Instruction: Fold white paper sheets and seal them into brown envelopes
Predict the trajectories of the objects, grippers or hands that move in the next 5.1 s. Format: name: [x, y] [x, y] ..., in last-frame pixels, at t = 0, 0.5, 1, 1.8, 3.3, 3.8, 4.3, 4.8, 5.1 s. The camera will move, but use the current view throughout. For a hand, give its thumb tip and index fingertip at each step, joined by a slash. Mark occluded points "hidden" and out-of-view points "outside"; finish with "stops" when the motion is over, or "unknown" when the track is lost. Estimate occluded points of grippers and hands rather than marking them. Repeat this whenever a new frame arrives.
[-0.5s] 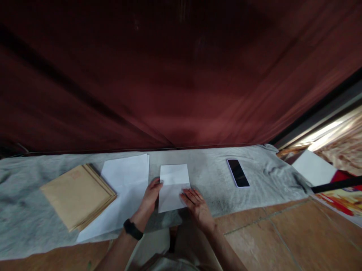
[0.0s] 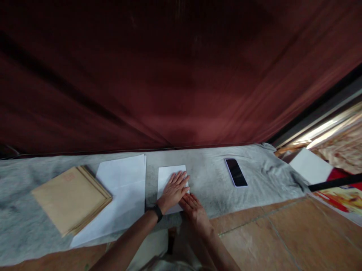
folded white paper sheet: [168, 183] [174, 191] [174, 193] [173, 188] [173, 188] [173, 186] [174, 183] stops
left hand: [188, 189]/[191, 179] [179, 179]/[180, 169] [180, 180]/[183, 171] [164, 214]/[174, 202] [168, 214]/[176, 204] [165, 209]/[169, 207] [162, 192]/[161, 192] [166, 203]/[167, 194] [164, 199]/[167, 192]
right hand: [187, 210]/[177, 200] [187, 210]/[178, 200] [187, 210]/[179, 200] [178, 198]/[176, 187] [190, 197]/[182, 188] [191, 205]/[185, 202] [188, 189]/[187, 190] [189, 188]/[187, 192] [190, 189]/[188, 193]

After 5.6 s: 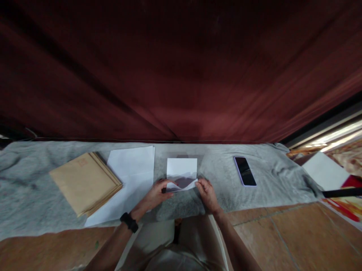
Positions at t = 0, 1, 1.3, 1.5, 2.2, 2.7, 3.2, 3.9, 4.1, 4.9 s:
folded white paper sheet: [182, 174] [181, 171] [181, 169] [181, 169] [182, 169] [180, 168] [180, 168] [182, 168] [181, 167] [181, 164]
left hand: [173, 193]/[177, 185] [170, 174]/[168, 175] [170, 171]/[168, 173] [170, 170]/[168, 171] [171, 167]/[167, 168] [171, 167]/[167, 167] [171, 172]/[173, 168] [179, 178]/[179, 167] [178, 178]/[180, 167] [175, 176]/[182, 172]
right hand: [197, 183]/[195, 186] [195, 173]/[194, 176] [194, 171]/[195, 173] [194, 169]/[195, 172] [194, 166]/[195, 164] [185, 172]/[189, 161] [182, 173]/[189, 161] [196, 171]/[197, 161] [184, 179]/[185, 168] [184, 177]/[182, 168]

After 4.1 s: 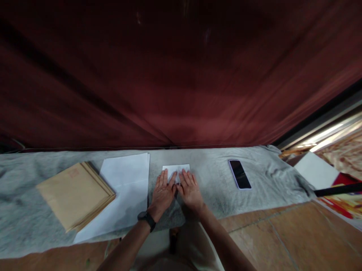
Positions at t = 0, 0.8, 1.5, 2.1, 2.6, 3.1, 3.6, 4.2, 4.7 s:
folded white paper sheet: [176, 174] [176, 171] [179, 177] [179, 182] [182, 176] [182, 180] [184, 180] [184, 191] [179, 188]
left hand: [174, 186]/[175, 174] [170, 183]/[177, 179] [170, 181]/[168, 174] [169, 183]/[171, 177] [181, 191]/[181, 179] [180, 192]/[175, 179] [176, 188]/[172, 176] [169, 192]/[168, 176] [172, 196]/[175, 183]
right hand: [179, 186]/[180, 174] [179, 184]/[177, 175] [190, 179]/[190, 180] [182, 189]/[181, 178] [179, 188]/[181, 176] [195, 184]/[196, 175] [197, 181]/[195, 182] [199, 191]/[199, 190] [180, 197]/[180, 185]

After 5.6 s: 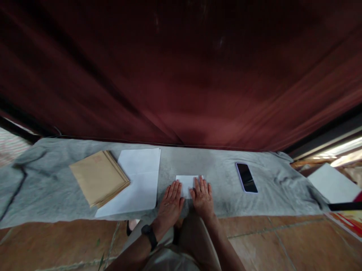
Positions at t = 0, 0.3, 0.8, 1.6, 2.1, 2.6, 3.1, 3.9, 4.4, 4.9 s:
left hand: [181, 198]/[182, 184] [181, 198]/[182, 185] [189, 191]/[183, 177] [183, 197]/[182, 184] [181, 199]/[183, 188] [176, 202]/[185, 196] [179, 200]/[185, 194] [181, 176]/[181, 179] [180, 183]/[182, 175] [181, 193]/[180, 181]
right hand: [193, 190]/[196, 179] [187, 189]/[186, 179] [190, 191]/[189, 179] [196, 189]/[197, 179] [186, 194]/[188, 183] [191, 195]/[191, 184] [193, 197]/[188, 188] [202, 184]/[202, 176] [186, 190]/[187, 178] [190, 190]/[193, 179]

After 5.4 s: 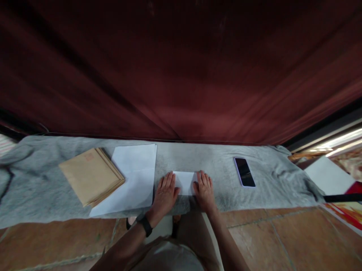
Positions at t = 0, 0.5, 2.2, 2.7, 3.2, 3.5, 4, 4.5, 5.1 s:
brown envelope: [88, 175] [88, 175] hidden hidden [123, 167] [159, 172] [169, 176] [177, 178] [179, 184]
left hand: [177, 187]/[176, 175] [173, 177]/[178, 175] unknown
right hand: [196, 183]/[197, 173] [198, 175]/[194, 175] [183, 193]/[184, 180] [184, 193]/[184, 181] [186, 191]/[185, 181] [187, 182]/[183, 178] [186, 183]/[184, 183] [192, 183]/[190, 183] [196, 188]/[194, 186]

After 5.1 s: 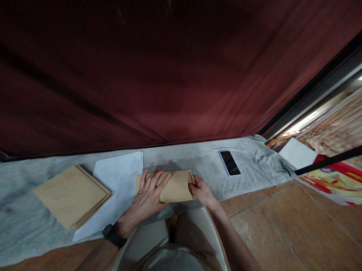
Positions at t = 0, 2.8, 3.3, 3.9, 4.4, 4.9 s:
brown envelope: [168, 186] [181, 215] [181, 212] [167, 203] [154, 191] [153, 194]
left hand: [164, 198]/[170, 175] [175, 226]/[192, 213] [175, 224]/[192, 207] [171, 212]/[188, 198] [158, 200]/[168, 182] [156, 205]/[146, 180]

